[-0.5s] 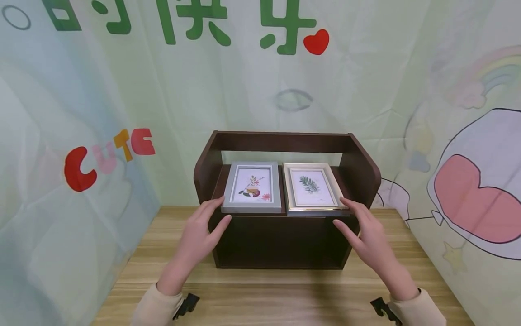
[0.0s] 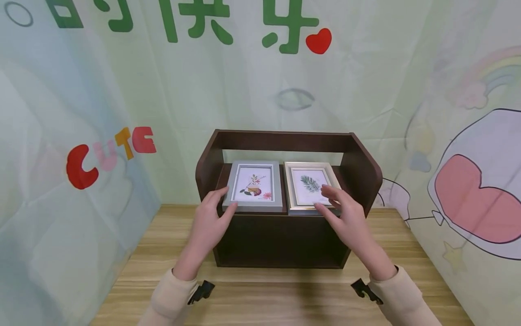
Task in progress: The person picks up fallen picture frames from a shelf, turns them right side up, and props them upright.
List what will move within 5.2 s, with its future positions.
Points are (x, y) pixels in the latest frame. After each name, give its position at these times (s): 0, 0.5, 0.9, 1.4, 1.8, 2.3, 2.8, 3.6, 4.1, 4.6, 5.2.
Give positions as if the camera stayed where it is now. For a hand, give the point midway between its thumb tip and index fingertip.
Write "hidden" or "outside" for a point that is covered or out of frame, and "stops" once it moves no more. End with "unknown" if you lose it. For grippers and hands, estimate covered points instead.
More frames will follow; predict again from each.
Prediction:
gray picture frame with floral print: (254, 185) (254, 185) (254, 185) (254, 185) (254, 185) (254, 185) (254, 181) (253, 175) (254, 170) (257, 168) (256, 166)
left hand: (224, 195) (225, 183) (225, 177) (224, 178) (224, 178) (223, 179) (220, 179) (218, 176) (218, 173) stops
right hand: (307, 197) (289, 183) (276, 179) (266, 180) (262, 181) (262, 182) (267, 181) (269, 180) (271, 181) (272, 179) (271, 177)

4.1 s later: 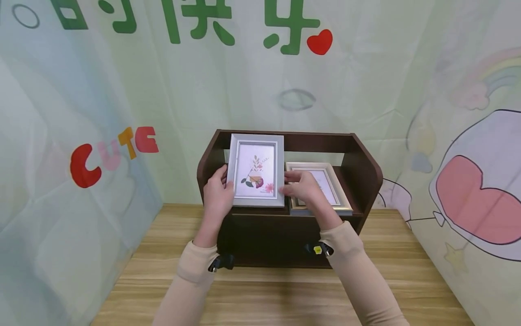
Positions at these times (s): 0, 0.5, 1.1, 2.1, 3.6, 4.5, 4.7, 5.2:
gray picture frame with floral print: (256, 170) (258, 168) (257, 166) (257, 165) (258, 162) stops
left hand: (220, 172) (221, 170) (221, 170) (222, 169) (227, 175) (236, 180) (238, 181) (243, 182)
right hand: (272, 181) (273, 178) (272, 177) (272, 176) (286, 163) (291, 154) (291, 152) (289, 145)

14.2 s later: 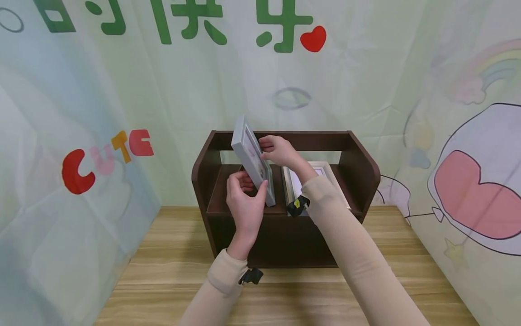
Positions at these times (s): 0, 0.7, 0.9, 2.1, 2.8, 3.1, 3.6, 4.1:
left hand: (249, 177) (239, 177) (234, 176) (218, 171) (216, 171) (216, 171) (216, 175) (215, 176)

